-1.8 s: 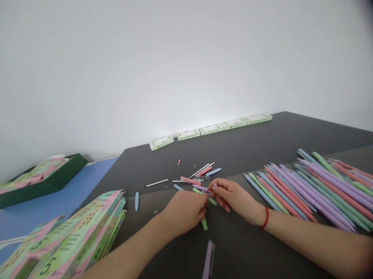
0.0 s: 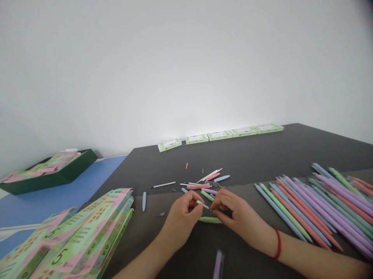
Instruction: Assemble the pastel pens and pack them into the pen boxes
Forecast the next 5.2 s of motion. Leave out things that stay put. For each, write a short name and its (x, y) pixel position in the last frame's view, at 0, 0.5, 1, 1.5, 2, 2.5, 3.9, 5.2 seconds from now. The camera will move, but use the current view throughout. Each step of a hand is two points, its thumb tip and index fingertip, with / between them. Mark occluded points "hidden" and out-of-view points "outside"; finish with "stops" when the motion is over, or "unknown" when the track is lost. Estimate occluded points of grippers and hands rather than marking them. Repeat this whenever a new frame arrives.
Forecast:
small purple plunger: (226, 218) (235, 228) stops
short white tube: (202, 205) (202, 203) (207, 208) (209, 210) (216, 197) (231, 183) (239, 188) (236, 190)
left hand: (204, 206)/(203, 209) (201, 204)/(204, 207) (204, 207)/(206, 213) (209, 211)/(212, 202) (190, 211)/(197, 195) (181, 194)/(185, 197) (199, 177)/(198, 179) (196, 189)/(199, 190)
right hand: (216, 211)/(215, 214) (217, 210)/(216, 213) (218, 213)/(217, 216) (216, 213)/(218, 218) (217, 201)/(219, 205) (225, 190)/(225, 191) (234, 179)/(231, 188) (232, 181)/(227, 191)

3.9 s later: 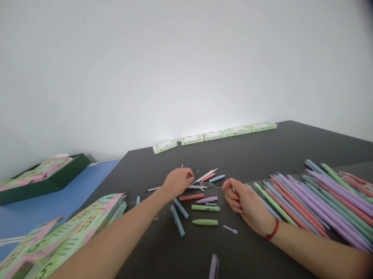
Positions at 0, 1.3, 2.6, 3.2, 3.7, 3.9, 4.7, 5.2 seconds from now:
short white tube: (233, 188) (230, 190) (225, 193) hidden hidden hidden hidden hidden
white pen refill: (153, 189) (153, 189) (153, 189) (172, 183) (194, 187) (194, 186) (205, 201) (213, 188)
left hand: (194, 178)/(193, 180) (191, 191)/(195, 192) (154, 209)/(165, 204) (168, 186)/(167, 184) (188, 184)/(187, 183) (189, 184)/(185, 183) (191, 189)/(194, 187) (199, 183)/(197, 180)
right hand: (228, 179)/(226, 189) (227, 182)/(222, 191) (219, 193)/(216, 194) (221, 193)/(219, 197) (218, 191)/(216, 192) (218, 193)/(215, 193) (210, 209)/(215, 218) (215, 197)/(219, 210)

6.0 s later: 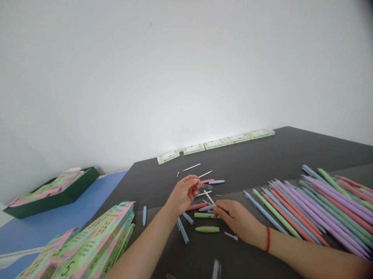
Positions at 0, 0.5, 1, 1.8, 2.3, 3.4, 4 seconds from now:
green pen barrel with clip: (206, 215) (206, 215) (206, 215) (211, 216) (205, 213) (196, 237) (187, 219)
white pen refill: (210, 198) (211, 199) (211, 200) (219, 191) (218, 194) stops
white pen refill: (205, 174) (203, 173) (200, 172) (196, 166) stops
left hand: (201, 180)/(199, 182) (203, 184)/(199, 186) (207, 189)/(204, 189) (206, 230)/(210, 227) (198, 218)/(202, 216) (194, 234)/(201, 233) (186, 213)/(187, 213)
right hand: (215, 208)/(219, 220) (215, 208)/(222, 220) (216, 209)/(222, 222) (224, 203)/(228, 208) stops

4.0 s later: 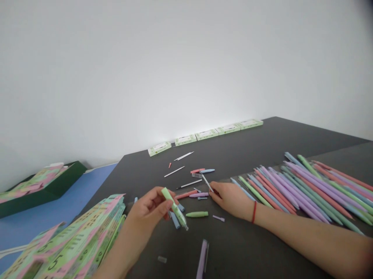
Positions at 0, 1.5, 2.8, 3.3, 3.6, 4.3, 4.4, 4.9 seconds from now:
green pen barrel with clip: (175, 208) (193, 196) hidden hidden hidden (175, 229) stops
green tapered pen grip: (197, 214) (197, 214) (202, 208) hidden hidden hidden (204, 218) (204, 218)
white pen refill: (207, 183) (205, 181) (204, 182) (208, 190) (208, 195) (210, 220) stops
left hand: (174, 202)/(176, 202) (190, 193)/(192, 189) (194, 204)/(192, 205) (198, 198)/(200, 198) (202, 200)/(204, 203) (208, 231)/(205, 229) (211, 237)/(211, 235) (216, 219)/(219, 221)
right hand: (211, 192)/(215, 196) (208, 189)/(203, 195) (209, 187)/(209, 197) (211, 192)/(212, 196) (212, 198)/(212, 197) (210, 217)/(214, 220) (221, 212)/(224, 214) (231, 209)/(233, 209)

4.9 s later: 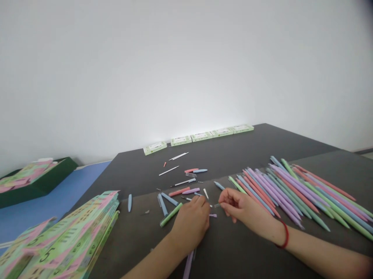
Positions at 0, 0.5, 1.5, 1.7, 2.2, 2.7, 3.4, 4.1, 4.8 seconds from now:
purple pen barrel with clip: (188, 266) (188, 266) (188, 266) (188, 266) (190, 238) (192, 215) (195, 225) (184, 220) (184, 222)
small purple plunger: (213, 215) (205, 200) (203, 204) (204, 203) (208, 212) (217, 212) (221, 226) (212, 221) hidden
small clear pen part: (216, 205) (212, 197) hidden hidden hidden hidden (206, 218) (201, 224) (204, 223)
left hand: (206, 214)/(209, 216) (199, 207)/(201, 206) (199, 208)/(202, 209) (204, 213)/(201, 215) (190, 225)/(188, 230) (193, 218)/(189, 220) (196, 232)/(200, 237) (197, 224)/(197, 229) (202, 224)/(200, 229)
right hand: (220, 204)/(221, 205) (216, 198)/(217, 199) (204, 201)/(207, 203) (205, 197)/(208, 200) (205, 202)/(207, 203) (208, 206)/(209, 208) (212, 214)/(210, 221) (202, 210)/(208, 217) (204, 212)/(207, 218)

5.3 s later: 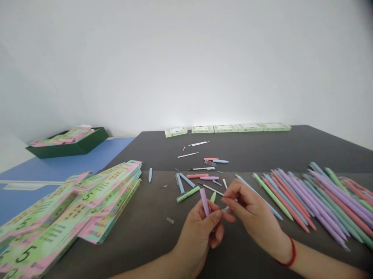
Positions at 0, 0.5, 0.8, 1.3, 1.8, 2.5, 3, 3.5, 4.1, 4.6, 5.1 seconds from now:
purple pen barrel with clip: (205, 202) (198, 199) (196, 197) (197, 198) (196, 198) (200, 199) (202, 204) (201, 188) (206, 201) (215, 212) (209, 213)
small purple plunger: hidden (225, 202) (223, 198) (220, 200) (220, 201) (220, 208) (222, 212) (223, 190) (219, 201) hidden hidden
left hand: (223, 209)/(219, 213) (215, 203)/(216, 206) (213, 202)/(213, 203) (213, 203)/(214, 205) (212, 201)/(213, 204) (215, 202)/(217, 209) (216, 208)/(218, 215) (204, 191)/(207, 193) (210, 204)/(207, 209) (218, 215)/(221, 222) (213, 210)/(216, 227)
right hand: (225, 198)/(228, 203) (229, 200)/(212, 187) (228, 197)/(218, 195) (226, 200)/(221, 201) (227, 201)/(222, 203) (223, 212)/(221, 211) (220, 212)/(223, 221) (227, 191)/(228, 197) (222, 201)/(225, 205) (220, 215)/(215, 205) (223, 172)/(220, 175)

